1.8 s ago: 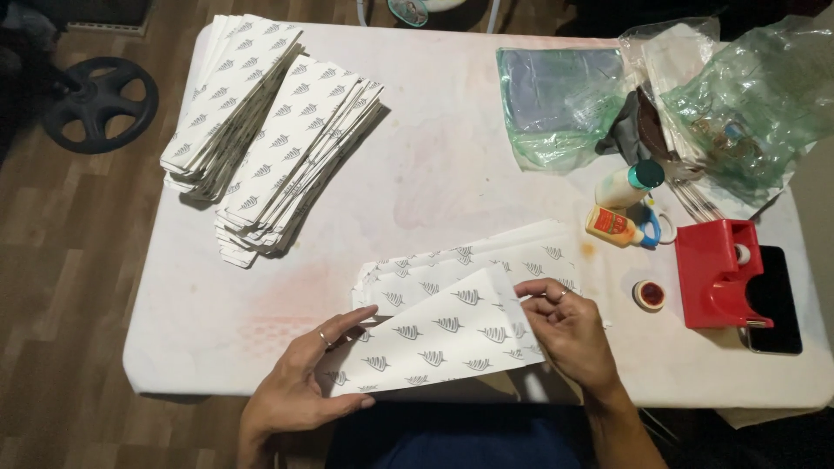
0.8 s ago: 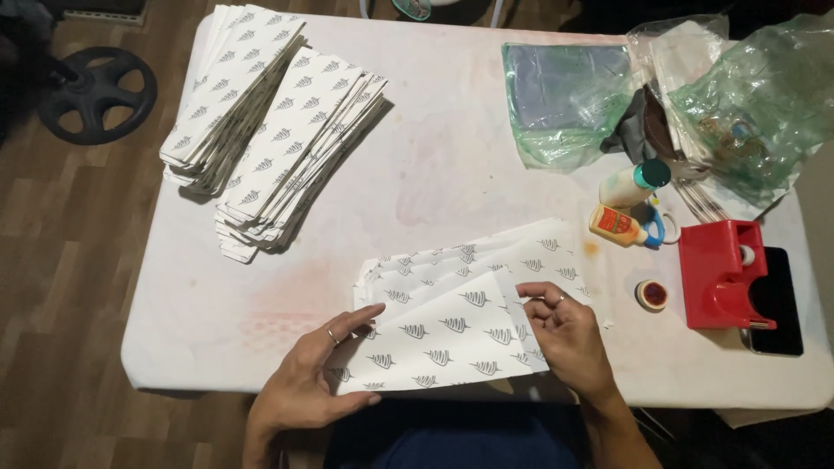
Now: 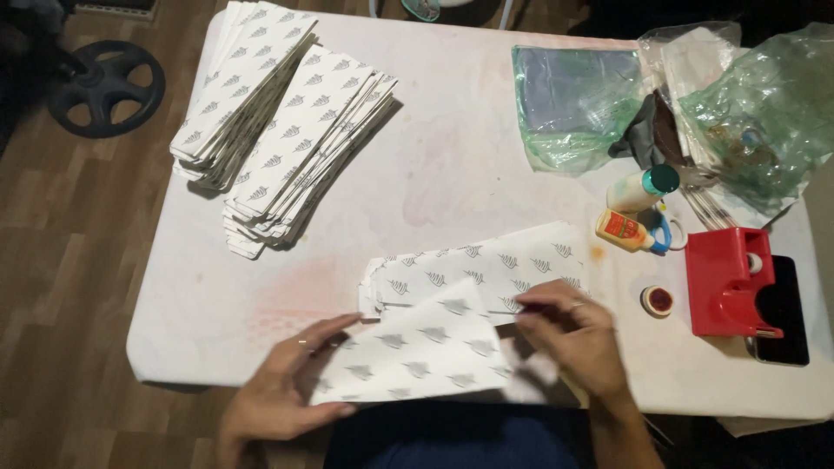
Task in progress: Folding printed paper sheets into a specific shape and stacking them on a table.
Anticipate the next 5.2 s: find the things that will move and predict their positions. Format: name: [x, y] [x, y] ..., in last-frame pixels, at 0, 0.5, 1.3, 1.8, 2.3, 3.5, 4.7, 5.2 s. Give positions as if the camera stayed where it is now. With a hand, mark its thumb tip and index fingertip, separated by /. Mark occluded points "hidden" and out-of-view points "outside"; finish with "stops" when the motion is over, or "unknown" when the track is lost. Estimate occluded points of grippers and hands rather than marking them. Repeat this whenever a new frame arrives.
bunch of leaf-printed paper sheets: [410, 352] [436, 347] [279, 346] [438, 349] [273, 338] [262, 335] [252, 332] [486, 280]
left hand: [350, 409]/[349, 319] [388, 403]/[389, 313] [244, 427]/[214, 336] [390, 405]/[393, 321] [236, 417]/[211, 326] [234, 414]/[203, 329] [219, 415]/[186, 325] [473, 318]/[485, 251]
right hand: [527, 314]/[525, 301] [524, 320]/[519, 302] [603, 277]/[603, 264] [519, 331]/[518, 308] [600, 288]/[602, 274] [601, 288]/[604, 274] [596, 287]/[592, 279] [606, 285]/[606, 279]

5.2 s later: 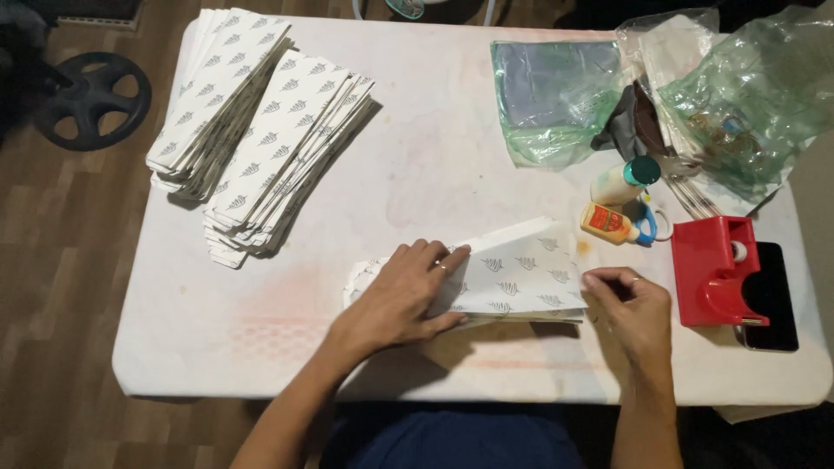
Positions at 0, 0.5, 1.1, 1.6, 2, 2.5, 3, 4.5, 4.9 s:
bunch of leaf-printed paper sheets: [278, 137] [278, 137] [278, 137] [278, 137] [279, 134] [406, 239] [442, 315] [311, 345] [373, 345]
left hand: [456, 319]/[464, 252] [436, 348]/[457, 240] [465, 304]/[462, 254] [310, 165]/[270, 132] [300, 167]/[243, 129] [363, 291]/[346, 221] [385, 368]/[387, 289] [261, 416]/[250, 328] [312, 408]/[310, 321]
right hand: [590, 280]/[590, 273] [510, 340]/[485, 242] [487, 294]/[481, 247] [495, 302]/[496, 239] [515, 308]/[516, 240] [550, 254]/[541, 223] [528, 294]/[529, 276] [571, 283]/[579, 264] [522, 308]/[518, 296]

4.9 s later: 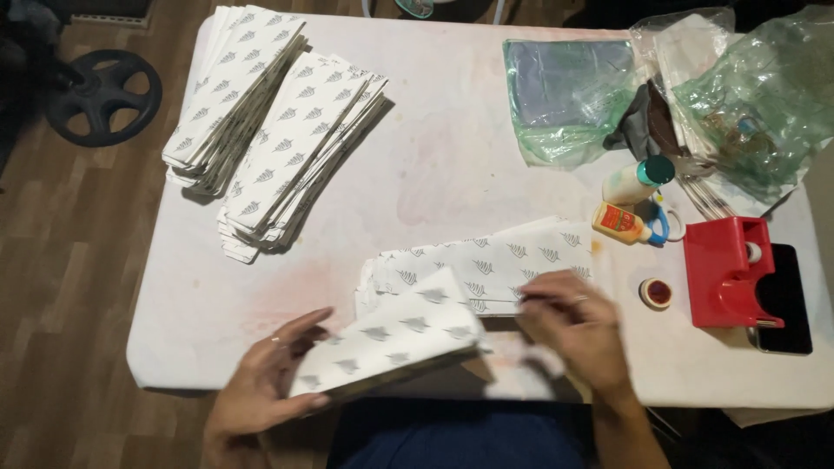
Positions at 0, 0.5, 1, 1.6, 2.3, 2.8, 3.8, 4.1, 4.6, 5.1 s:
bunch of leaf-printed paper sheets: [388, 339] [418, 335] [320, 344] [426, 340] [312, 340] [365, 331] [423, 334] [435, 334] [326, 340] [409, 344]
left hand: [325, 401]/[323, 315] [355, 398]/[354, 310] [266, 420]/[252, 337] [371, 400]/[373, 311] [268, 416]/[254, 329] [315, 396]/[305, 312] [371, 394]/[371, 310] [389, 392]/[387, 307] [278, 410]/[267, 324] [347, 403]/[348, 314]
right hand: [534, 306]/[530, 293] [530, 310]/[526, 288] [612, 274]/[616, 258] [515, 324]/[513, 302] [578, 291]/[582, 273] [564, 280]/[566, 271] [510, 319]/[512, 301] [523, 313]/[523, 294] [573, 289]/[576, 274] [512, 331]/[512, 307]

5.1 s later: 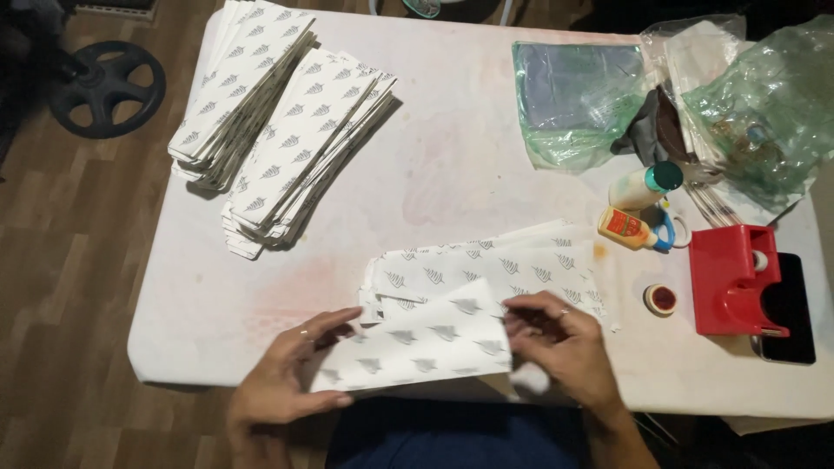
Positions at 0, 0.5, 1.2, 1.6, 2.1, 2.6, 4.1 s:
bunch of leaf-printed paper sheets: [414, 344] [418, 341] [417, 347] [435, 347] [258, 345] [435, 345] [492, 274]
left hand: [350, 401]/[352, 312] [357, 400]/[358, 313] [353, 407]/[354, 317] [377, 403]/[380, 313] [218, 426]/[187, 340] [378, 399]/[381, 315] [470, 330]/[475, 248]
right hand: [515, 333]/[515, 309] [545, 317]/[541, 302] [512, 334]/[512, 310] [524, 325]/[517, 298] [605, 277]/[599, 267] [512, 325]/[506, 314] [594, 267]/[600, 232]

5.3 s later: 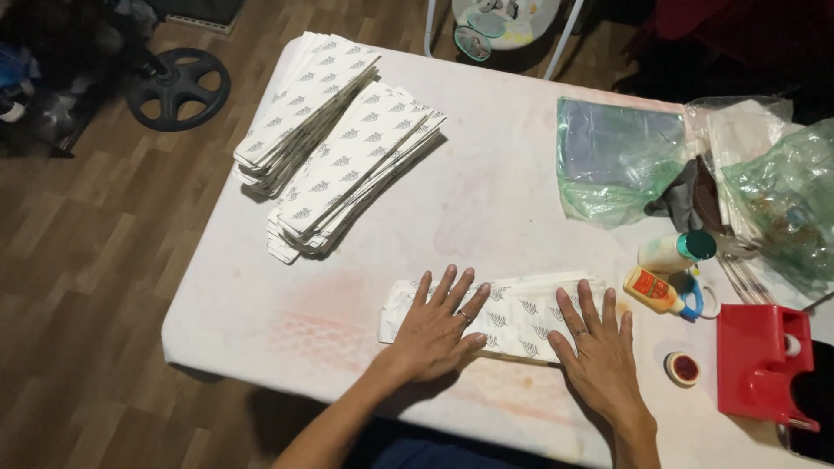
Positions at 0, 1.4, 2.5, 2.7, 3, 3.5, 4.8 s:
bunch of leaf-printed paper sheets: [349, 159] [483, 327] [358, 333] [447, 361] [465, 367] [288, 332] [280, 337]
left hand: [485, 336]/[486, 284] [432, 361]/[450, 281] [296, 396]/[297, 325] [384, 405]/[399, 327] [407, 416]/[418, 328] [242, 401]/[231, 314] [239, 408]/[226, 322]
right hand: [554, 335]/[562, 291] [575, 336]/[576, 306] [639, 318]/[643, 304] [547, 358]/[547, 339] [553, 357]/[549, 341] [626, 332]/[630, 320] [632, 331]/[634, 320]

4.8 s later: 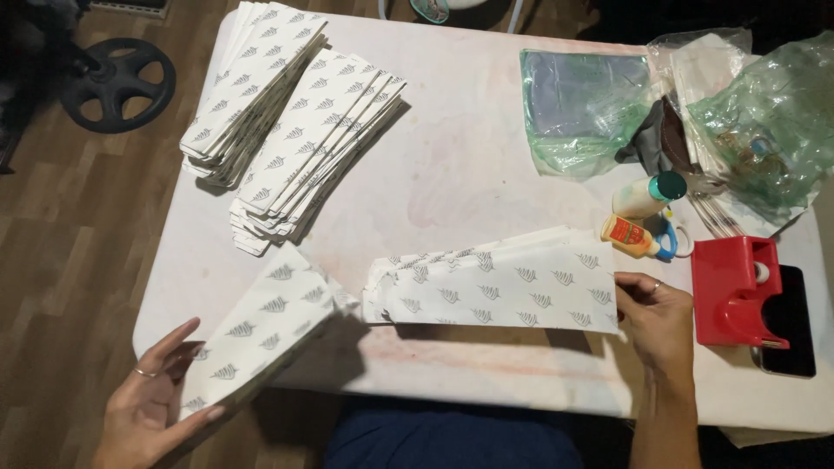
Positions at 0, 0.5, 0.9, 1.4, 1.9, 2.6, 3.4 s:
bunch of leaf-printed paper sheets: [258, 336] [445, 340] [426, 343] [338, 325] [458, 335] [307, 262] [307, 158]
left hand: [225, 413]/[197, 329] [396, 391]/[399, 308] [370, 397]/[375, 311] [285, 397]/[273, 310] [400, 383]/[406, 298] [260, 326]/[236, 249] [464, 387]/[455, 375]
right hand: [611, 284]/[612, 273] [524, 322]/[523, 310] [558, 313]/[558, 296] [603, 282]/[602, 277] [528, 319]/[526, 308] [622, 282]/[625, 267] [495, 281]/[488, 231]

